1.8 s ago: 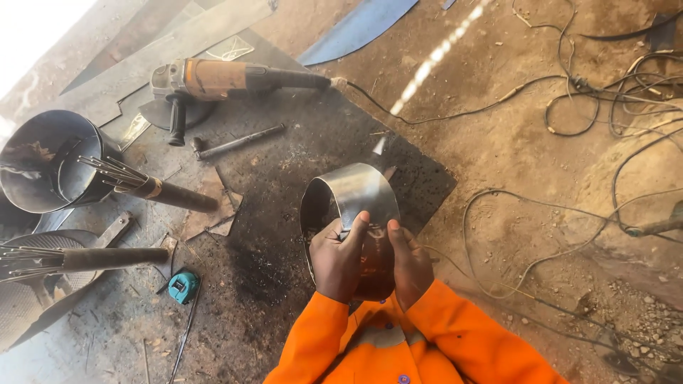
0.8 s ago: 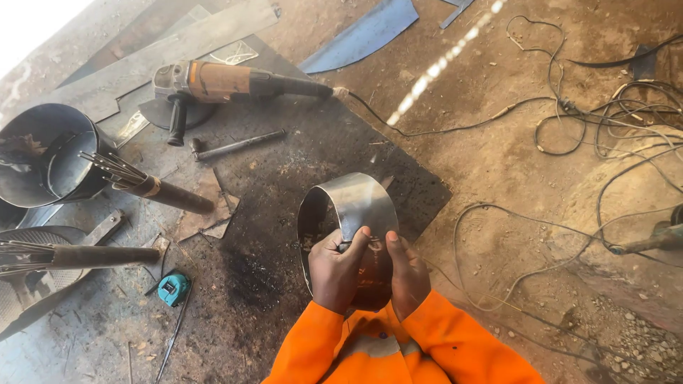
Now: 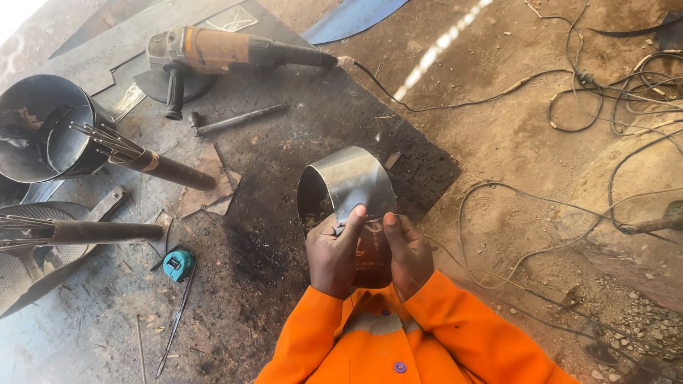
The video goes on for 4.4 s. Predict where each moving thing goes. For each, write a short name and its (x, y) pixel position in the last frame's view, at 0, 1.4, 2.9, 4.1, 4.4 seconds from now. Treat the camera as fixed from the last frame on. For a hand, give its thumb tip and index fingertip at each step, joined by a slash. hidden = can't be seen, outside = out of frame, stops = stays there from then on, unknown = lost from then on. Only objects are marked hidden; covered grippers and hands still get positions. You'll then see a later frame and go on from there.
curved sheet metal band: (350, 208) (351, 213) (350, 217) (177, 294) outside
left hand: (361, 209)/(350, 246) (366, 218)/(355, 248) (355, 208)/(342, 231) (165, 316)/(183, 330) outside
right hand: (390, 217)/(377, 228) (392, 221)/(381, 234) (427, 242)/(418, 241) (363, 268)/(365, 271) (268, 372)/(275, 368)

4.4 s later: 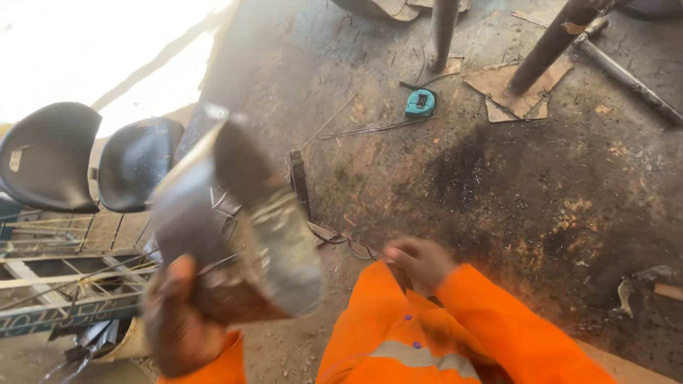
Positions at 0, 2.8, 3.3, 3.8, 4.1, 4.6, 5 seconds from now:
curved sheet metal band: (235, 222) (485, 255) (470, 206) (488, 206) (448, 198) (422, 192) (460, 200)
welding electrode holder with rod: (300, 183) hidden hidden hidden outside outside outside
left hand: (191, 259)/(198, 235) (476, 235)/(448, 264) (461, 225)/(428, 243) (477, 210)/(426, 215) (440, 196)/(432, 206) (410, 200)/(405, 214) (448, 202)/(438, 216)

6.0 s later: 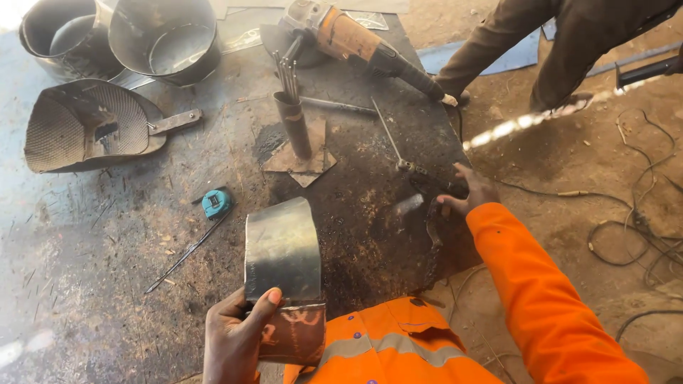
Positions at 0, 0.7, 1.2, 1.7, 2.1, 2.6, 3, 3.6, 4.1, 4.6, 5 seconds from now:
curved sheet metal band: (286, 283) (451, 248) (470, 233) (485, 241) (484, 243) (486, 246) (488, 248) (489, 249) (490, 251) (485, 252) (486, 247)
welding electrode holder with rod: (432, 181) (504, 192) stops
left hand: (278, 291)/(264, 320) (441, 244)/(437, 247) (478, 226)/(466, 229) (505, 235)/(492, 241) (482, 227)/(469, 241) (495, 237)/(478, 246) (490, 238)/(473, 249) (499, 241)/(482, 255) (504, 244)/(480, 259) (504, 242)/(481, 257) (490, 236)/(474, 248)
right hand: (441, 196)/(457, 164) (433, 306)/(412, 282) (431, 265)/(434, 312) (452, 265)/(440, 310) (450, 274)/(443, 314) (449, 276)/(441, 314) (455, 274)/(448, 313) (452, 274)/(447, 312) (452, 276)/(449, 313) (448, 290)/(450, 305) (478, 295)/(468, 286)

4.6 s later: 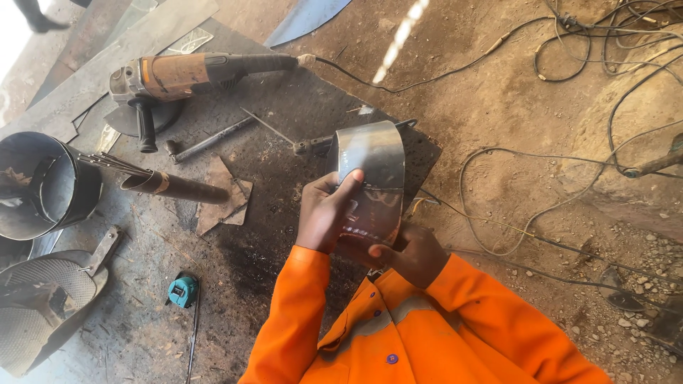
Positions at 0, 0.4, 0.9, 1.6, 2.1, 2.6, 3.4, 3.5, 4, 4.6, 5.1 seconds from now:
curved sheet metal band: (369, 189) (361, 187) (359, 186) (357, 185) (349, 179) (354, 180) (358, 178) (359, 179) (363, 179) (360, 181) (368, 179)
welding electrode holder with rod: (320, 143) (320, 143) (320, 143) (323, 134) (420, 91) (544, 182) (503, 294) (496, 305) (503, 312) (486, 340) (480, 335)
left hand: (367, 174)/(359, 200) (357, 176)/(352, 195) (353, 176)/(345, 195) (354, 180)/(349, 197) (340, 171)/(334, 189) (341, 168)/(338, 187) (350, 155)/(346, 172) (350, 154)/(345, 170) (354, 153)/(360, 163) (350, 157)/(350, 172) (361, 160)/(360, 167)
right hand: (364, 241)/(385, 247) (416, 216)/(410, 212) (419, 186)/(416, 188) (369, 134)/(354, 120) (438, 139)/(446, 128) (516, 234)/(517, 232) (484, 301)/(501, 326) (481, 308)/(491, 317) (488, 314)/(499, 312) (492, 330)/(490, 316) (489, 329)/(488, 331)

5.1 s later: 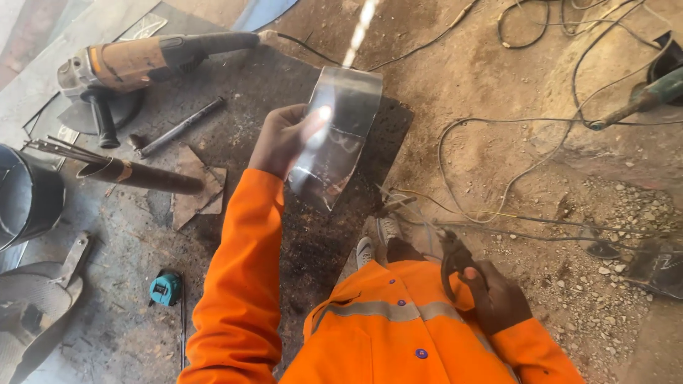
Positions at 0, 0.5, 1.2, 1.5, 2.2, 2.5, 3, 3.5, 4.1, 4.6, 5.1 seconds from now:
curved sheet metal band: (337, 137) (341, 136) (337, 137) (334, 132) (347, 144) (354, 150) (355, 144) stops
welding electrode holder with rod: (459, 265) (471, 255) (472, 253) (494, 250) (453, 199) (432, 128) (423, 114) (411, 120) (401, 122) stops
left hand: (327, 116)/(327, 125) (326, 121)/(329, 120) (319, 106)/(312, 131) (316, 100)/(301, 129) (339, 108)/(326, 134) (348, 120)/(331, 139) (345, 151)/(321, 147) (361, 162)/(344, 147) (332, 140)/(327, 160) (345, 131)/(331, 166) (340, 135)/(326, 163)
right hand: (474, 276)/(474, 280) (486, 264)/(479, 277) (488, 256)/(474, 275) (507, 254)/(490, 266) (409, 200)/(427, 201) (395, 132)/(405, 136) (385, 120)/(396, 127) (374, 129)/(387, 135) (374, 138)/(382, 140) stops

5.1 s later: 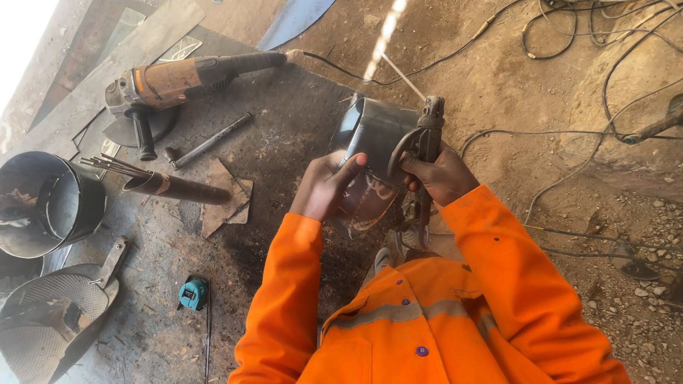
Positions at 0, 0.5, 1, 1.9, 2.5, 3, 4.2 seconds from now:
welding electrode holder with rod: (427, 139) (426, 140) (426, 141) (432, 147) (540, 273) (481, 276) (498, 270)
left hand: (365, 154)/(350, 180) (374, 153)/(357, 186) (369, 157)/(354, 187) (361, 161)/(351, 178) (351, 154)/(330, 175) (352, 154)/(347, 171) (354, 154)/(339, 177)
right hand: (397, 154)/(405, 156) (396, 156)/(405, 158) (396, 157)/(404, 157) (406, 166)/(415, 159) (514, 280)/(526, 242) (461, 288)/(482, 286) (478, 271)/(489, 277)

